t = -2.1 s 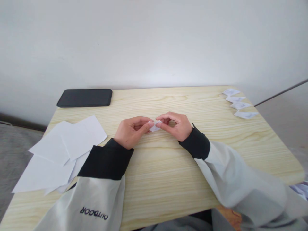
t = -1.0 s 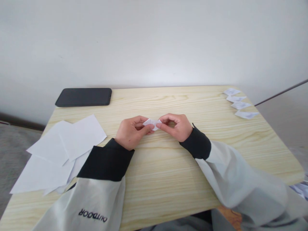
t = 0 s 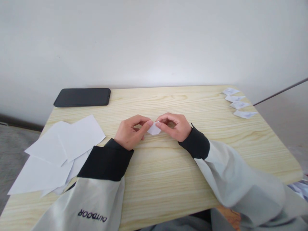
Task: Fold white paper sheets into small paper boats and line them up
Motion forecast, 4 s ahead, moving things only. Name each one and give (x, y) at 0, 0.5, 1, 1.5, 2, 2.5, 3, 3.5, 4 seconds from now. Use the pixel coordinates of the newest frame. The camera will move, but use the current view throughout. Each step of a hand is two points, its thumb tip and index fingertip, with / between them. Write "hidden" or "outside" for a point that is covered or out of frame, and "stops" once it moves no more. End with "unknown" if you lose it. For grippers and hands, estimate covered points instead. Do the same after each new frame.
small white paper boat: (154, 128) (155, 123) (153, 114) (152, 117) (156, 121) (153, 122) (153, 125) stops
left hand: (154, 123)/(153, 125) (149, 120)/(148, 118) (141, 115)/(139, 114) (149, 123)/(142, 124) (150, 125)/(145, 127) (150, 123)/(144, 123) (147, 124)/(147, 122) (145, 127)/(147, 125) (145, 127)/(144, 129)
right hand: (157, 125)/(157, 126) (161, 118)/(162, 118) (167, 113)/(167, 114) (165, 117)/(164, 118) (157, 127)/(162, 122) (158, 124)/(164, 120) (158, 128)/(158, 123) (159, 130)/(161, 129) (158, 129)/(161, 129)

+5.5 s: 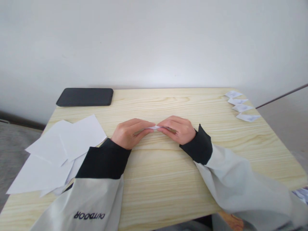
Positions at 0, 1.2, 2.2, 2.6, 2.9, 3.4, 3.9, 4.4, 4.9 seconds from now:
left hand: (152, 130)/(155, 127) (152, 129)/(152, 130) (149, 127)/(151, 127) (156, 130)/(155, 130) (152, 130)/(153, 131) (153, 133)/(151, 124) (149, 128)/(148, 129) (148, 128)/(151, 127) (149, 131)/(150, 126)
right hand: (160, 130)/(157, 129) (158, 129)/(158, 129) (160, 126)/(159, 130) (157, 132)/(157, 132) (160, 128)/(159, 131) (163, 124)/(160, 125) (163, 126)/(159, 125) (162, 128)/(160, 130) (163, 129)/(161, 131)

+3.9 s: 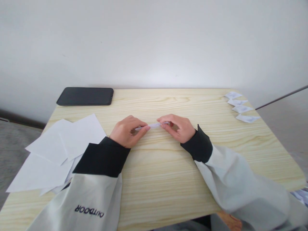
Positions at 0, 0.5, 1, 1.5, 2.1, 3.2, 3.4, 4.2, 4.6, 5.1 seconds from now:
right hand: (163, 126)/(159, 124) (162, 128)/(160, 130) (163, 129)/(161, 131) (160, 129)/(158, 129) (160, 130)/(160, 126) (165, 130)/(164, 129) (166, 129)/(165, 129) (168, 128)/(167, 124) stops

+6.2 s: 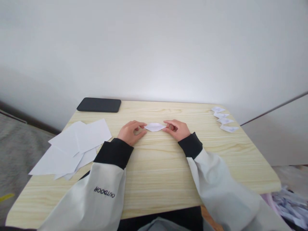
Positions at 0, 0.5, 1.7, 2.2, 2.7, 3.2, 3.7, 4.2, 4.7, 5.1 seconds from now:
small white paper boat: (155, 127) (161, 126) (232, 135) stops
white paper sheet: (92, 134) (92, 134) (92, 134) (92, 134) (104, 129) (103, 126) (144, 122) (151, 116) (151, 126) (151, 127)
left hand: (146, 131)/(146, 126) (148, 132)/(148, 129) (153, 134)/(154, 125) (132, 137)/(132, 128) (110, 135)/(99, 124) (104, 131)/(104, 125) (127, 123)/(138, 117) (138, 121)/(137, 105) (147, 122)/(145, 121) (137, 112)/(144, 121)
right hand: (164, 129)/(163, 124) (172, 126)/(170, 125) (230, 136)/(231, 132) (166, 134)/(162, 130) (156, 130)/(152, 125) (155, 129)/(152, 125) (161, 122)/(154, 126) (160, 120)/(160, 122) (157, 122)/(157, 121) (159, 124)/(155, 122)

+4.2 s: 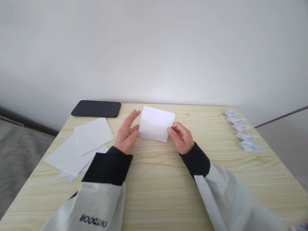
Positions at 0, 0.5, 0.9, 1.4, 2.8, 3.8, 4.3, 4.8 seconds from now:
white paper sheet: (156, 124) (156, 136) (157, 137) (156, 135) (155, 137) stops
left hand: (141, 131)/(140, 111) (152, 133)/(149, 130) (139, 121)/(148, 130) (151, 132)/(150, 129) (152, 134)/(150, 131) (151, 132)/(150, 132) stops
right hand: (168, 129)/(167, 131) (165, 132)/(163, 129) (166, 134)/(161, 131) (174, 130)/(161, 126) (163, 134)/(160, 130) stops

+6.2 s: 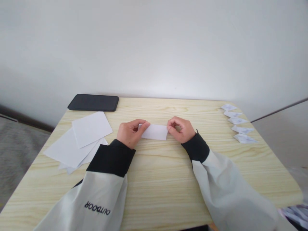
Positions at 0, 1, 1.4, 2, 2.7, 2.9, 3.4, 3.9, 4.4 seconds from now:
white paper sheet: (154, 132) (158, 135) (161, 134) (164, 129) (154, 134) stops
left hand: (148, 123)/(147, 125) (151, 130)/(150, 131) (151, 131)/(149, 133) (148, 126)/(148, 127) (151, 128)/(150, 129) (151, 127)/(149, 129) (152, 129)/(153, 129) (152, 129)/(153, 128) (151, 130)/(155, 126)
right hand: (169, 126)/(170, 129) (164, 128)/(163, 130) (165, 126)/(164, 127) (171, 120)/(169, 121) (161, 128)/(161, 125) (162, 127)/(161, 126) (160, 131)/(157, 128) (162, 135)/(156, 133) (162, 134)/(157, 133)

